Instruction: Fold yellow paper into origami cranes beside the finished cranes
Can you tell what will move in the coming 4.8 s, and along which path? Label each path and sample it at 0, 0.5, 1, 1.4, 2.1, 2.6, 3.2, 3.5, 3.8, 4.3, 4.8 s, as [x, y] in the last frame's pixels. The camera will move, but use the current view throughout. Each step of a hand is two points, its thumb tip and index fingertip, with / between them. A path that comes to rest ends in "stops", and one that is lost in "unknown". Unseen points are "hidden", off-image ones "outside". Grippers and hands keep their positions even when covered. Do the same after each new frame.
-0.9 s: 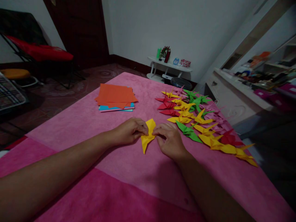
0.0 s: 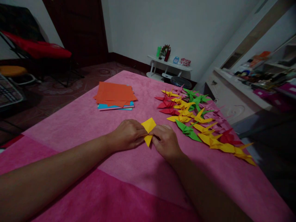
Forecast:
left hand: [146, 138]/[149, 137] [145, 132]/[147, 132] [148, 133]/[148, 131] [147, 132]/[149, 132] [147, 130]/[147, 133] [152, 126]/[152, 129] [150, 125]/[151, 129] [150, 127]/[150, 133] [150, 128]/[147, 134] [150, 141]/[149, 140] [140, 159]/[149, 149]
right hand: [153, 136]/[149, 137] [153, 134]/[150, 136] [148, 133]/[150, 130] [150, 132]/[150, 132] [155, 131]/[151, 130] [155, 126]/[152, 127] [154, 127]/[152, 130] [155, 127]/[153, 130] [155, 126]/[155, 133] [153, 131]/[153, 141] [150, 140]/[148, 138]

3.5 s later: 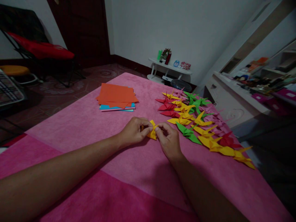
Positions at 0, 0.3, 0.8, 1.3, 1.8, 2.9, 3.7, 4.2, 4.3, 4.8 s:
yellow partly folded origami paper: [153, 130] [153, 131] [152, 131] [147, 137] [147, 138] [149, 120] [152, 132] [152, 122] stops
left hand: [152, 129]/[151, 134] [152, 129]/[148, 135] [151, 142]/[150, 142] [141, 160]/[150, 151] [134, 154]/[145, 160] [150, 118]/[150, 114] [152, 126]/[149, 129] [151, 120]/[149, 123] [150, 118]/[149, 122] [149, 118]/[149, 123]
right hand: [156, 128]/[154, 132] [156, 127]/[156, 135] [154, 133]/[154, 143] [151, 142]/[149, 140] [158, 150]/[149, 146] [160, 114]/[159, 116] [157, 121]/[156, 123] [158, 120]/[157, 120] [157, 121]/[156, 121] [158, 121]/[157, 123]

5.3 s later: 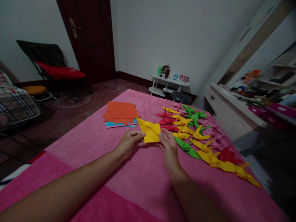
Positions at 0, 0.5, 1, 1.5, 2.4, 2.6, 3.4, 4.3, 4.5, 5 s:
yellow partly folded origami paper: [150, 131] [151, 147] [153, 150] [151, 151] [151, 152] [151, 152] stops
left hand: [148, 135]/[147, 136] [138, 129]/[138, 128] [146, 151]/[148, 146] [145, 154]/[147, 147] [148, 153]/[147, 153] [148, 153]/[147, 154] [148, 153]/[149, 147] [148, 153]/[148, 148] [148, 152]/[147, 150] [147, 151]/[149, 143]
right hand: [161, 134]/[162, 130] [158, 144]/[157, 140] [157, 145]/[155, 142] [153, 152]/[150, 150] [151, 152]/[154, 156] stops

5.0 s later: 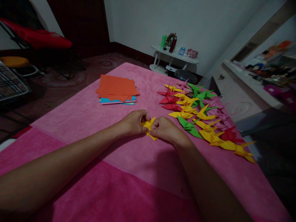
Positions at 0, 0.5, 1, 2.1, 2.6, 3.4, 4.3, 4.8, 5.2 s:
yellow partly folded origami paper: [150, 128] [149, 128] [152, 128] [148, 119] [148, 127] [144, 133] [146, 137] [148, 138] [152, 130]
left hand: [147, 130]/[149, 122] [145, 131]/[149, 122] [144, 131]/[149, 121] [149, 112]/[148, 114] [152, 117]/[151, 118] [153, 118]/[150, 119] [155, 121]/[152, 124] [156, 125]/[151, 126] [154, 124]/[151, 127]
right hand: [152, 132]/[154, 134] [152, 133]/[154, 134] [157, 132]/[156, 122] [156, 111]/[158, 109] [151, 119]/[151, 115] [149, 121]/[150, 121] [159, 115]/[159, 125] [160, 115]/[164, 125] [163, 111]/[164, 122]

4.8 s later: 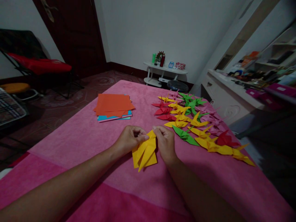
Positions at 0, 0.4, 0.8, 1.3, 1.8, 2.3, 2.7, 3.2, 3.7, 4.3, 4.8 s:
yellow partly folded origami paper: [146, 152] [148, 143] [146, 134] [148, 131] [147, 130] [148, 135] [148, 136] [149, 139] stops
left hand: [151, 137]/[148, 139] [150, 137]/[148, 140] [146, 129]/[146, 132] [147, 135]/[147, 125] [146, 133]/[147, 126] [147, 131]/[147, 132] [147, 129]/[146, 135] [148, 131]/[148, 138] [148, 132]/[148, 140] [150, 137]/[149, 142] [150, 136]/[148, 143]
right hand: [155, 127]/[159, 137] [157, 124]/[159, 134] [150, 129]/[151, 132] [154, 126]/[152, 130] [154, 124]/[152, 127] [149, 130]/[150, 128] [149, 130]/[151, 131] [148, 133]/[149, 130] stops

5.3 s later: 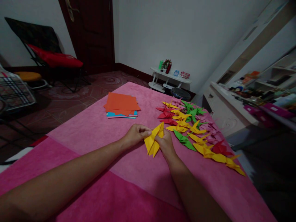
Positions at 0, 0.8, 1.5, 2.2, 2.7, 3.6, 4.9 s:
yellow partly folded origami paper: [154, 139] [153, 141] [154, 141] [151, 143] [149, 142] [148, 146] [144, 148]
left hand: [154, 134]/[153, 137] [154, 133]/[154, 137] [154, 135]/[154, 137] [152, 134]/[151, 137] [151, 130]/[148, 135] [151, 131]/[146, 138] [152, 134]/[151, 136]
right hand: [152, 135]/[153, 131] [150, 134]/[152, 131] [152, 135]/[154, 133] [151, 137]/[151, 133] [146, 140]/[148, 131] [153, 132]/[153, 134] [152, 134]/[153, 132]

